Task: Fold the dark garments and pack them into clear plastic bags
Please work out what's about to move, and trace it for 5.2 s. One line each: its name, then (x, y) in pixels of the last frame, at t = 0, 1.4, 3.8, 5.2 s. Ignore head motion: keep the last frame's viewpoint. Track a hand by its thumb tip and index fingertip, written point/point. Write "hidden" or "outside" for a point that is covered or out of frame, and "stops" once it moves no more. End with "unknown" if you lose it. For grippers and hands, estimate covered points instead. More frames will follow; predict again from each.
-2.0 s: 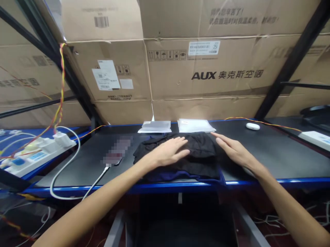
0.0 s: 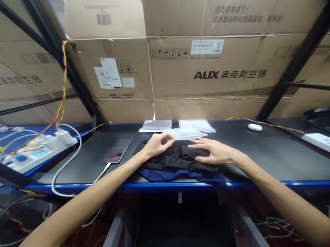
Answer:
black garment: (197, 148) (190, 141) (176, 140) (176, 136)
clear plastic bag: (186, 133) (174, 132) stops
right hand: (197, 159)/(188, 147) (196, 140)/(190, 136) (174, 139)/(174, 137) (180, 138)/(176, 138)

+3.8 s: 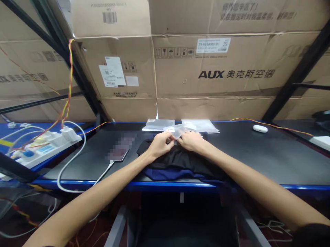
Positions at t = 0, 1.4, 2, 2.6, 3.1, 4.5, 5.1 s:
black garment: (179, 139) (179, 136) (179, 137) (179, 135) (184, 133) (179, 132) (183, 134)
clear plastic bag: (178, 130) (179, 131) (179, 132) (180, 132) (181, 131) (180, 133) (185, 134)
left hand: (172, 142)/(175, 141) (171, 141)/(175, 141) (165, 136)/(172, 134) (170, 140)/(174, 137) (183, 140)/(186, 137) (158, 137)/(159, 138) (174, 140)/(184, 132)
right hand: (177, 138)/(178, 136) (183, 138)/(179, 138) (197, 140)/(191, 138) (197, 140)/(191, 140) (197, 139)/(193, 139) (203, 142)/(199, 145) (203, 141)/(198, 143)

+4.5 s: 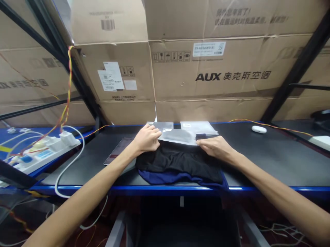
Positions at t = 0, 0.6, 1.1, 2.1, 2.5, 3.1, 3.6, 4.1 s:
black garment: (177, 135) (181, 137) (164, 123) hidden hidden hidden hidden hidden
clear plastic bag: (177, 136) (182, 137) (162, 124) (158, 123) stops
black garment: (178, 160) (178, 160) (178, 160) (178, 160) (178, 155) (178, 154) (178, 154) (179, 151)
left hand: (156, 141)/(158, 141) (172, 143)/(182, 134) (156, 127)/(162, 120) (174, 156)/(178, 145) (168, 137)/(169, 138) (170, 138)/(174, 134) (171, 137)/(170, 135) (172, 131)/(169, 128)
right hand: (202, 144)/(198, 147) (202, 143)/(197, 146) (197, 147)/(190, 144) (191, 159)/(185, 146) (197, 138)/(195, 137) (201, 132)/(198, 133) (202, 133)/(196, 134) (203, 136)/(202, 136)

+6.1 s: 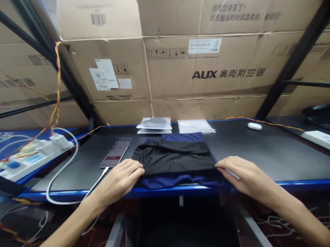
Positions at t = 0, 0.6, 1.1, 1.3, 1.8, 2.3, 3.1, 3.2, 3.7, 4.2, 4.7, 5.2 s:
black garment: (174, 159) (176, 153) (171, 153) (171, 152) (186, 151) (185, 152) (197, 150) (203, 151) (200, 151) (194, 153) stops
left hand: (138, 172)/(142, 177) (151, 151)/(147, 147) (146, 152)/(136, 157) (148, 147)/(142, 144) (176, 154)/(186, 149) (169, 145)/(166, 148) (183, 143)/(182, 133) (197, 148)/(198, 138) (192, 160)/(195, 149) (171, 153)/(173, 144) (183, 133)/(185, 135) (181, 136)/(182, 136)
right hand: (222, 170)/(216, 170) (209, 153)/(209, 153) (168, 165)/(163, 150) (168, 165)/(162, 155) (193, 154)/(188, 147) (203, 155)/(197, 147) (219, 152)/(212, 143) (220, 153)/(213, 145) (211, 146)/(203, 135) (194, 164)/(186, 149) (196, 162)/(189, 148) (201, 168)/(190, 145)

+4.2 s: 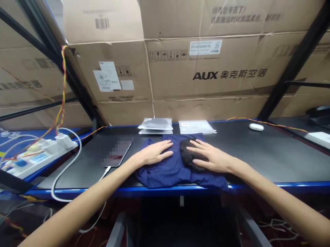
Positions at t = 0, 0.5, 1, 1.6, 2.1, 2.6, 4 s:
black garment: (193, 153) (193, 153) (193, 153) (196, 154) (196, 154) (197, 150) (187, 144)
clear plastic bag: (197, 127) (197, 127) (194, 130) (188, 132) (185, 132) (179, 130) (183, 131)
left hand: (172, 153)/(174, 144) (184, 134)/(186, 135) (182, 137)/(183, 136) (174, 142)/(177, 143) (174, 141)/(179, 140) (175, 141)/(178, 137) (176, 145)/(181, 144)
right hand: (195, 164)/(187, 149) (197, 162)/(190, 148) (202, 168)/(191, 145) (202, 161)/(191, 151) (202, 157)/(192, 153) (203, 152)/(195, 147) (187, 141)/(189, 142)

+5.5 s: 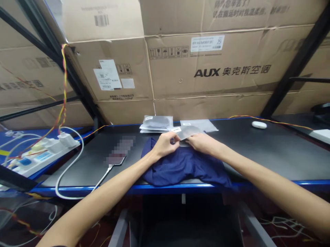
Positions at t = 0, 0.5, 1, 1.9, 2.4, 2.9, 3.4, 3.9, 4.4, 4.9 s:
black garment: (189, 134) (188, 134) (188, 133) (188, 133) (186, 132) (184, 135) (187, 138) (192, 138) (162, 118) hidden
clear plastic bag: (187, 132) (187, 132) (186, 132) (187, 134) (184, 133) (183, 135) (186, 138) (190, 139) (159, 118) (157, 117)
left hand: (178, 143)/(180, 142) (177, 144)/(179, 143) (176, 145)/(178, 145) (177, 137)/(178, 137) (192, 147)/(195, 143) (191, 148)/(189, 148) (164, 144)/(163, 146) (181, 142)/(188, 137) (156, 123)/(160, 118) (166, 132)/(168, 131)
right hand: (189, 141)/(184, 140) (189, 144)/(187, 140) (184, 143)/(186, 143) (207, 142)/(199, 140) (205, 144)/(200, 144) unknown

